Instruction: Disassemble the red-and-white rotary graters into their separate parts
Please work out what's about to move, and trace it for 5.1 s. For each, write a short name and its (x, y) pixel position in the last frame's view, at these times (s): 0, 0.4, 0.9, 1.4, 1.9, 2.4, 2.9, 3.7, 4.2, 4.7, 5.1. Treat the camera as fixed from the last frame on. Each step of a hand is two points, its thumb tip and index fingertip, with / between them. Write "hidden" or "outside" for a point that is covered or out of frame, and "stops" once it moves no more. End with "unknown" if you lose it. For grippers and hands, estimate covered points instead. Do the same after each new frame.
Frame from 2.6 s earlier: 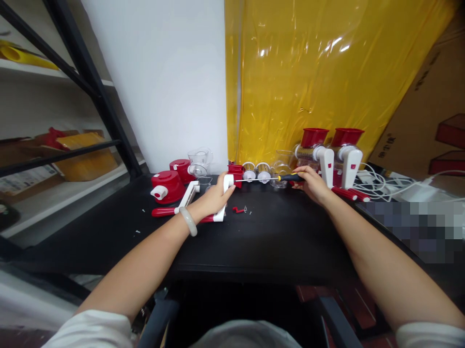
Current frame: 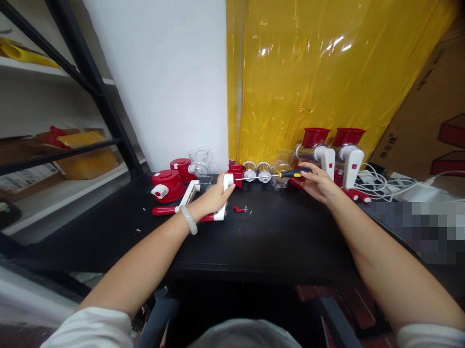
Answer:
right hand: (299, 173)/(301, 165) (301, 163)/(296, 175) (298, 168)/(298, 170) (299, 170)/(302, 168) (304, 162)/(298, 172) (297, 168)/(298, 170) (299, 170)/(299, 168) (297, 166)/(296, 175) (296, 168)/(296, 171) (299, 170)/(298, 167) (299, 172)/(301, 166)

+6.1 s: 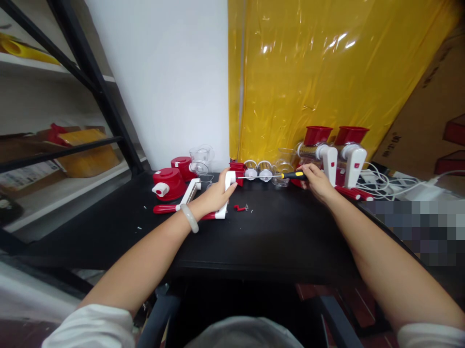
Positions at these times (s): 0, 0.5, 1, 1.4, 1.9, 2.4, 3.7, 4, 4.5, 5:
right hand: (301, 165)/(299, 171) (300, 167)/(301, 166) (304, 163)/(306, 166) (302, 164)/(302, 173) (303, 165)/(304, 166) (305, 171)/(308, 162) (303, 171)/(306, 161) (307, 159)/(300, 168) (303, 166)/(304, 163) (306, 161)/(302, 170)

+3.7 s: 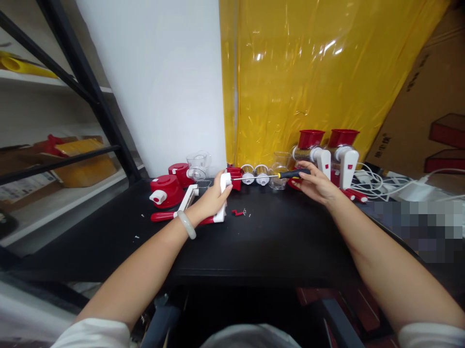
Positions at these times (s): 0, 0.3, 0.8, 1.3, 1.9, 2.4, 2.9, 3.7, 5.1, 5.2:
right hand: (298, 174)/(300, 164) (302, 162)/(296, 171) (297, 169)/(299, 166) (301, 164)/(297, 172) (299, 171)/(301, 165) (307, 160)/(300, 168) (299, 168)/(300, 164) (299, 165)/(300, 166) (298, 168)/(300, 165) (300, 169)/(302, 164)

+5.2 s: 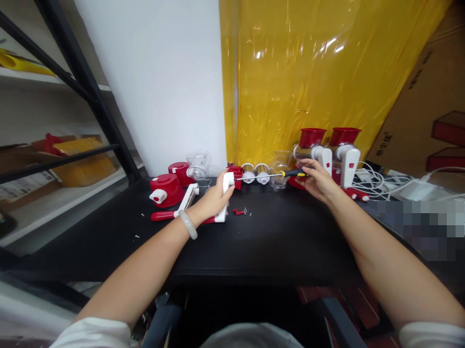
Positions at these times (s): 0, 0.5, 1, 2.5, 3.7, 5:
right hand: (301, 168)/(303, 163) (308, 159)/(300, 168) (300, 168)/(302, 163) (300, 165)/(300, 170) unknown

